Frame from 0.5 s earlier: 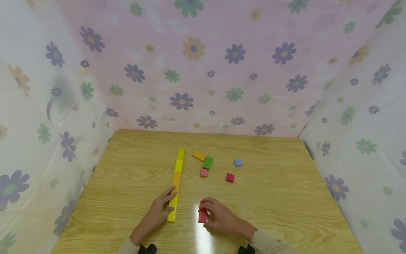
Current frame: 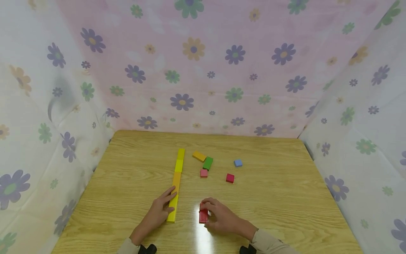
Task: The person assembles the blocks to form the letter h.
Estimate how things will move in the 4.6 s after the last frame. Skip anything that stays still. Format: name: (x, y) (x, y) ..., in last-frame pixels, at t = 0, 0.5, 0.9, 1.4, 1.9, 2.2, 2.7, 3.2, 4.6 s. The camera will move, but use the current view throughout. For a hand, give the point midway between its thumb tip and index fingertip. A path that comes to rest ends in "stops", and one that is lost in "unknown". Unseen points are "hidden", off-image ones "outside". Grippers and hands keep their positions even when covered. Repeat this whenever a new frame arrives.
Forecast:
right hand: (206, 217) (212, 201) (216, 191) (218, 180) (217, 173) (215, 170) (213, 165) (209, 165) (217, 168)

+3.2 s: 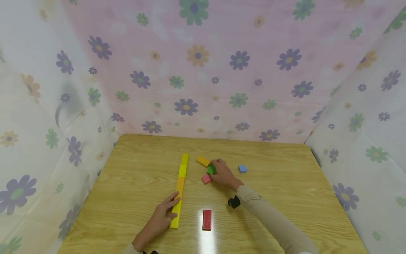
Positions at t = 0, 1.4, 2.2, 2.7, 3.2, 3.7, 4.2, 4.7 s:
green block: (211, 169) (219, 171) (216, 182) (214, 187) (211, 192) (209, 194) (208, 197) (208, 200)
right hand: (212, 170) (221, 173) (218, 185) (217, 191) (213, 195) (212, 198) (210, 202) (210, 204)

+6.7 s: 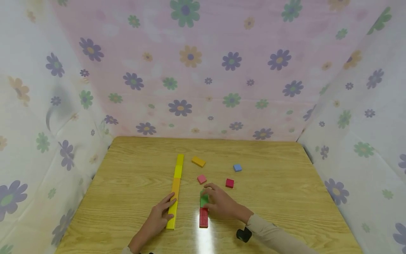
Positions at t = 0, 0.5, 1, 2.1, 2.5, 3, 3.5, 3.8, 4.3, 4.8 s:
orange block: (199, 162) (199, 162) (199, 162) (198, 161) (198, 162) (198, 162) (198, 162) (197, 165) (194, 169) (191, 174)
right hand: (206, 202) (208, 189) (207, 179) (203, 163) (202, 164) (203, 163) (204, 165) (203, 167) (199, 172) (196, 177)

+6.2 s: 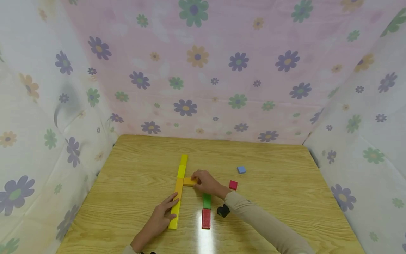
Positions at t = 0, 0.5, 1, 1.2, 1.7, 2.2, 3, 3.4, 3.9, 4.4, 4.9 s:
right hand: (195, 184) (197, 183) (201, 181) (204, 180) (207, 181) (209, 182) (206, 186) stops

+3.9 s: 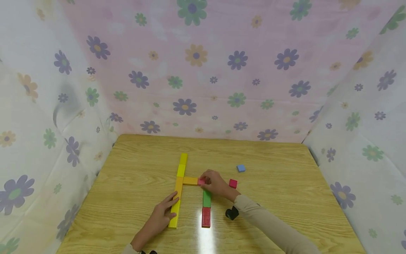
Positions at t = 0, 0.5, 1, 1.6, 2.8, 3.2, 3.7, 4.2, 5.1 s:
small blue block: (240, 168) (240, 168) (240, 168) (240, 168) (241, 168) (241, 168) (240, 169) (234, 170) (220, 178)
right hand: (203, 184) (203, 184) (203, 184) (211, 176) (242, 169) (245, 169) (243, 170) (238, 171) (223, 180)

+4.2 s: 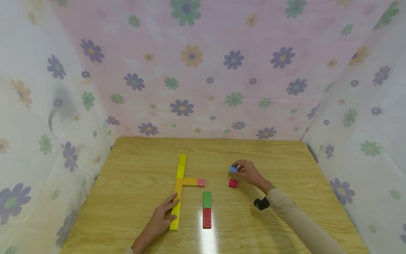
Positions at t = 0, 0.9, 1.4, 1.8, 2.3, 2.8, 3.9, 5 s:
small blue block: (233, 169) (219, 178) (216, 179) (213, 181) (209, 182) stops
right hand: (237, 171) (222, 180) (219, 182) (216, 183) (212, 184) (212, 184) (227, 177) (234, 187)

